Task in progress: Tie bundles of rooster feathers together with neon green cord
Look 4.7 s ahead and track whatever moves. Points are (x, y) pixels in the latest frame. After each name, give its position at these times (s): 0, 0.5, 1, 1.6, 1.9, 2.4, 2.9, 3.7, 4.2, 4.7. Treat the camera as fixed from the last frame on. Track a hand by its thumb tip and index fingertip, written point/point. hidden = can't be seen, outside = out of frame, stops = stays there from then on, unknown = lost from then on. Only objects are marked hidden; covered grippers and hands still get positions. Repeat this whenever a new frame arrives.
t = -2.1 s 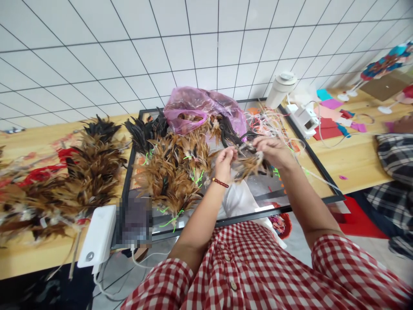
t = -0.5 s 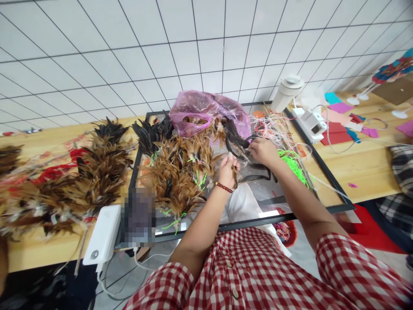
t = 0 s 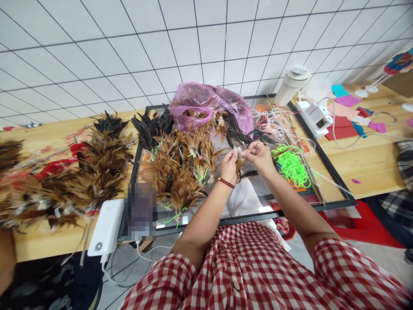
bunch of black feathers: (237, 134) (237, 134) (237, 134) (234, 131) (236, 132) (237, 129) (246, 134) (240, 131) (242, 134) (246, 135)
left hand: (239, 148)/(239, 153) (241, 148)/(242, 159) (250, 152)/(247, 161) (234, 150)/(234, 156) (233, 153)/(232, 157) (231, 153)/(232, 156) (232, 154)/(233, 156) (232, 154)/(233, 156) (232, 154)/(232, 156) (228, 151)/(229, 154)
right hand: (238, 154)/(249, 150) (242, 154)/(244, 152) (245, 155)/(242, 154) (239, 142)/(241, 140) (244, 143)/(244, 144) (244, 140)/(246, 140) (251, 129)/(252, 129) (246, 128)/(245, 126) (240, 127)/(241, 131) (238, 147)/(242, 149)

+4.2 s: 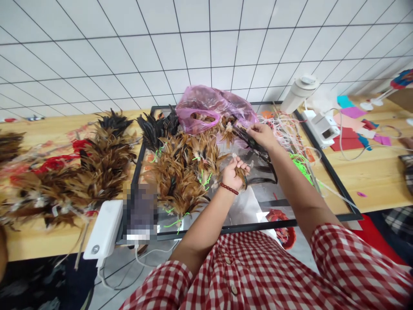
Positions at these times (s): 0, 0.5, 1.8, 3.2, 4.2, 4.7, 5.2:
left hand: (237, 159)/(238, 161) (234, 155)/(235, 159) (250, 154)/(249, 164) (237, 152)/(239, 159) (242, 152)/(242, 161) (247, 153)/(247, 162) (250, 155)/(248, 162)
right hand: (246, 132)/(247, 136) (245, 152)/(248, 155) (250, 156)/(247, 155) (241, 160)/(244, 165) (265, 172)/(262, 174) (252, 157)/(252, 156) (249, 158)/(249, 157)

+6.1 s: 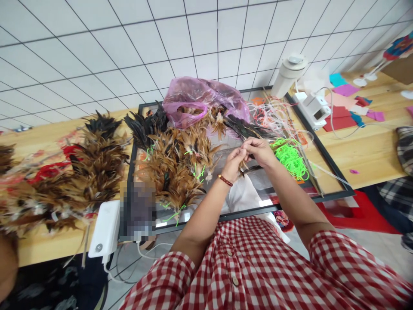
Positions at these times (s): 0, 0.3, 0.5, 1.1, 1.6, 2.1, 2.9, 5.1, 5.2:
brown feather bundle: (243, 162) (251, 140) (248, 144) (237, 157) (235, 159) (236, 160) (237, 156) (224, 148) (224, 149)
left hand: (248, 146)/(245, 154) (240, 142)/(239, 148) (230, 139)/(228, 135) (243, 144)/(240, 153) (241, 143)/(238, 151) (242, 145)/(239, 152) (243, 144)/(240, 151) (222, 134)/(225, 144) (219, 134)/(223, 144)
right hand: (242, 146)/(243, 149) (261, 130)/(261, 133) (257, 133)/(258, 136) (241, 145)/(236, 145) (238, 152)/(231, 145) (237, 148)/(236, 145) (242, 141)/(243, 141) (261, 141)/(253, 139) (249, 140)/(241, 137)

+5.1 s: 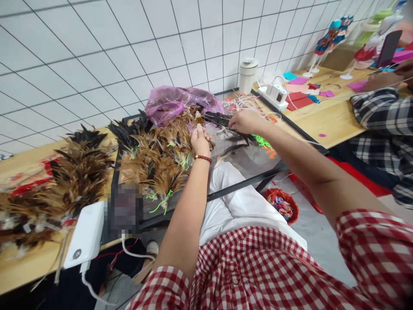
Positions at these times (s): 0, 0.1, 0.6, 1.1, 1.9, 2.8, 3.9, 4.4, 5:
brown feather bundle: (204, 135) (204, 137) (205, 136) (215, 139) (180, 135) (161, 131) (209, 135) (204, 139) (203, 137)
curved dark feather: (232, 149) (232, 149) (232, 149) (232, 149) (232, 149) (222, 156) (231, 126) hidden hidden
left hand: (200, 123)/(204, 131) (197, 123)/(202, 132) (202, 126)/(206, 132) (218, 126)/(218, 134) (168, 124)/(180, 130) (147, 124)/(163, 122) (204, 123)/(209, 131) (197, 126)/(203, 134) (200, 128)/(206, 135)
right hand: (236, 125)/(230, 126) (227, 127)/(221, 128) (220, 129)/(217, 133) (218, 126)/(210, 120) (212, 129)/(210, 126) (226, 158)/(220, 158) (243, 133)/(244, 133) (245, 118)/(242, 114) (230, 101)/(228, 100)

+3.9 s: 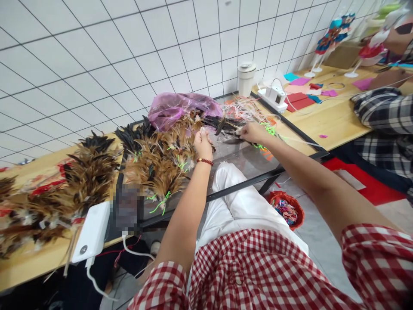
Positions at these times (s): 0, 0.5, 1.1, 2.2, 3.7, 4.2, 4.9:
brown feather bundle: (206, 139) (202, 142) (201, 140) (203, 140) (216, 143) (215, 144) (213, 147)
long black feather: hidden hidden (223, 96) (236, 107) (235, 124) (250, 131) (250, 131)
left hand: (202, 127)/(206, 134) (195, 130)/(201, 138) (198, 132)/(204, 138) (198, 130)/(204, 138) (215, 132)/(216, 138) (214, 132)/(214, 136) (207, 131)/(208, 138)
right hand: (241, 136)/(242, 135) (243, 121)/(240, 117) (227, 104)/(225, 104) (233, 111)/(238, 108) (225, 124)/(226, 125) (217, 145)/(215, 144) (260, 136)/(258, 138)

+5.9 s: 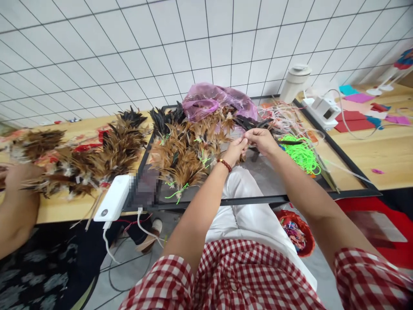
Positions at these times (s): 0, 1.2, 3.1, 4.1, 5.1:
brown feather bundle: (243, 148) (256, 155) (239, 143) stops
left hand: (252, 135)/(248, 143) (260, 156)/(256, 163) (247, 129)/(247, 138) (245, 140)/(243, 147) (246, 133)/(244, 144)
right hand: (242, 135)/(247, 138) (250, 143)/(248, 138) (245, 133)/(250, 128) (244, 134)/(251, 136) (249, 135)/(249, 134)

